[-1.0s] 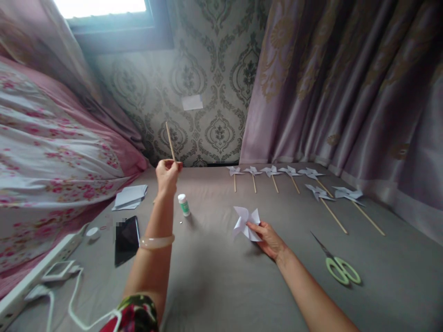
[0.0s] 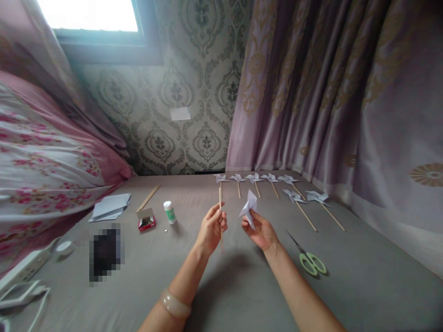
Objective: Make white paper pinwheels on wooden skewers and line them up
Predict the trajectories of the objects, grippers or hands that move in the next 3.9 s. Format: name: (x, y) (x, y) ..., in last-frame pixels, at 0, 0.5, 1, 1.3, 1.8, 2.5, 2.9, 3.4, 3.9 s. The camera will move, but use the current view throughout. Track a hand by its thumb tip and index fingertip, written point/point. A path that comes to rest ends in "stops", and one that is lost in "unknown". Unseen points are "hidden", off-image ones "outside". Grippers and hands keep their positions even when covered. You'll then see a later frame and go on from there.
white paper pinwheel head: (248, 209) (262, 180) (253, 184) (250, 187) stops
wooden skewer: (221, 217) (228, 202) (235, 204) (234, 203) (238, 189) hidden hidden hidden hidden
left hand: (223, 209)/(223, 204) (231, 187)/(230, 180) (237, 190)/(235, 185) (239, 189)/(237, 182) (239, 189)/(239, 183) (243, 192)/(241, 185) stops
right hand: (249, 211)/(249, 211) (256, 182)/(257, 183) (251, 183)/(252, 186) (250, 182)/(249, 185) (245, 183)/(248, 185) (244, 184)/(248, 186) (246, 184)/(249, 186) stops

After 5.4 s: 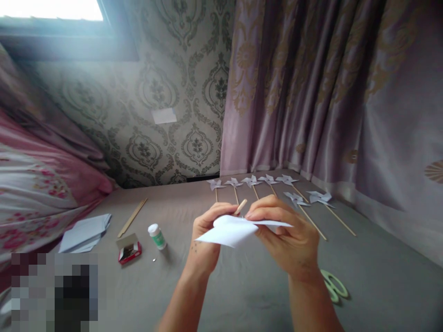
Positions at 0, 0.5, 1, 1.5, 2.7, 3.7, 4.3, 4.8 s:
white paper pinwheel head: (239, 230) (239, 226) (240, 225) (240, 225) (242, 208) (236, 216) (224, 217) (222, 216)
wooden skewer: (238, 210) (237, 212) (241, 213) (242, 213) hidden (232, 251) (223, 252) (218, 254)
left hand: (238, 225)/(237, 212) (239, 225)/(230, 203) (238, 229)/(232, 219) (239, 230)/(233, 219) (236, 220)/(233, 211) (237, 232)/(234, 219) (223, 226)/(225, 215) (222, 228)/(224, 219)
right hand: (248, 224)/(247, 220) (249, 223)/(250, 220) (251, 222)/(252, 219) (252, 223)/(252, 219) (246, 213)/(246, 203) (235, 223)/(235, 214) (219, 223)/(223, 213) (217, 220)/(221, 213)

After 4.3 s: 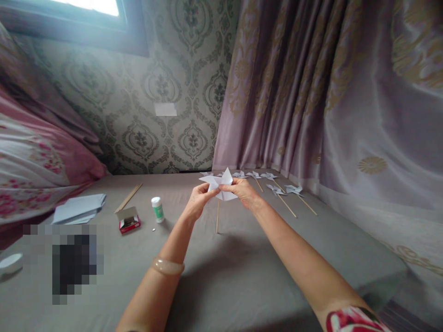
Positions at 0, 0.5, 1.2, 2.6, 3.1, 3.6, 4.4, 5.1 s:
left hand: (221, 190)/(221, 187) (220, 190)/(221, 188) (220, 192)/(221, 192) (226, 192)/(227, 192) (222, 190)/(223, 192) (219, 189)/(220, 192) (221, 191)/(220, 195) (225, 190)/(223, 196)

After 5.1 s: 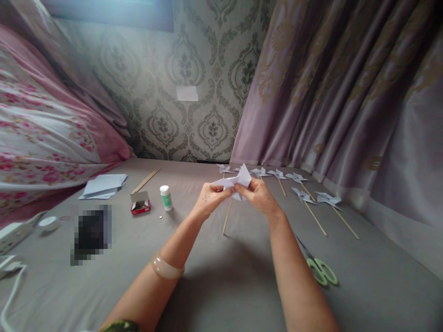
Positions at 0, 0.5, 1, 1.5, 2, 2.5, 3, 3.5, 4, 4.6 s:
white paper pinwheel head: (234, 184) (240, 181) (239, 183) (238, 183) (237, 184) (237, 184) (238, 182) (246, 180) (244, 182) (239, 182)
wooden skewer: (228, 212) (232, 210) (233, 209) (232, 207) (231, 209) (231, 210) (231, 207) (235, 213) (241, 218) (230, 206)
left hand: (236, 189)/(234, 195) (239, 214)/(236, 215) (236, 217)/(237, 218) (234, 216)/(237, 216) (235, 218)/(237, 216) (233, 218)/(235, 218) (235, 217)/(235, 214) (240, 224)/(236, 215) (245, 232)/(244, 222) (230, 219)/(231, 213)
right hand: (234, 186)/(232, 184) (241, 180)/(241, 181) (238, 183)/(238, 186) (237, 183)/(238, 183) (237, 184)/(238, 184) (236, 185)/(238, 185) (236, 180)/(238, 182) (242, 175)/(247, 179) (243, 179)/(245, 182) (265, 192)/(264, 186)

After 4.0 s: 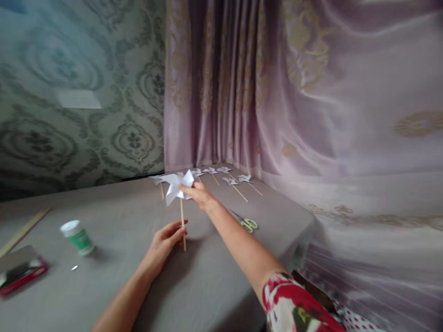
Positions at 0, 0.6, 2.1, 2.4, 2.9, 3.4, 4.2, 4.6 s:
wooden skewer: (183, 219) (172, 214) (170, 215) (170, 217) (170, 216) (172, 216) stops
left hand: (188, 227)/(188, 222) (174, 225)/(175, 221) stops
right hand: (175, 184)/(179, 186) (199, 189)/(198, 185) (194, 218)/(185, 222) (197, 211)/(188, 208) (191, 215)/(180, 214) (199, 210)/(191, 205) (196, 220)/(188, 225) (201, 193)/(196, 190)

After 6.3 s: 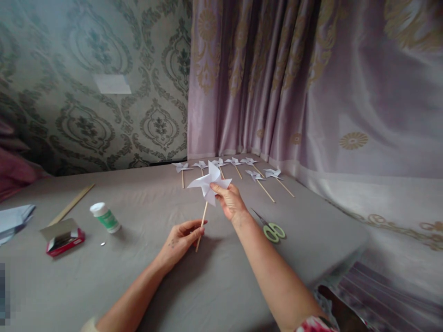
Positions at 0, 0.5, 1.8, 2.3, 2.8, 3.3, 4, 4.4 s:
white paper pinwheel head: (210, 184) (207, 187) (178, 185) (174, 181) (168, 182) (218, 163) (231, 171) (233, 173)
wooden skewer: (204, 219) (204, 227) (189, 216) (189, 212) (185, 206) (226, 180) (239, 186) (240, 187)
green-handled scissors: (270, 229) (270, 229) (248, 244) (237, 259) stops
left hand: (207, 229)/(209, 225) (208, 229)/(209, 230) (193, 218)/(196, 217) (192, 216)/(195, 215) (192, 214)/(192, 211) (194, 215)/(193, 213) stops
right hand: (210, 185)/(213, 181) (207, 189)/(209, 186) (235, 232)/(232, 233) (194, 230)/(196, 233) (196, 224)/(196, 225) (232, 192)/(231, 193) (245, 197)/(243, 198) (246, 197)/(244, 198)

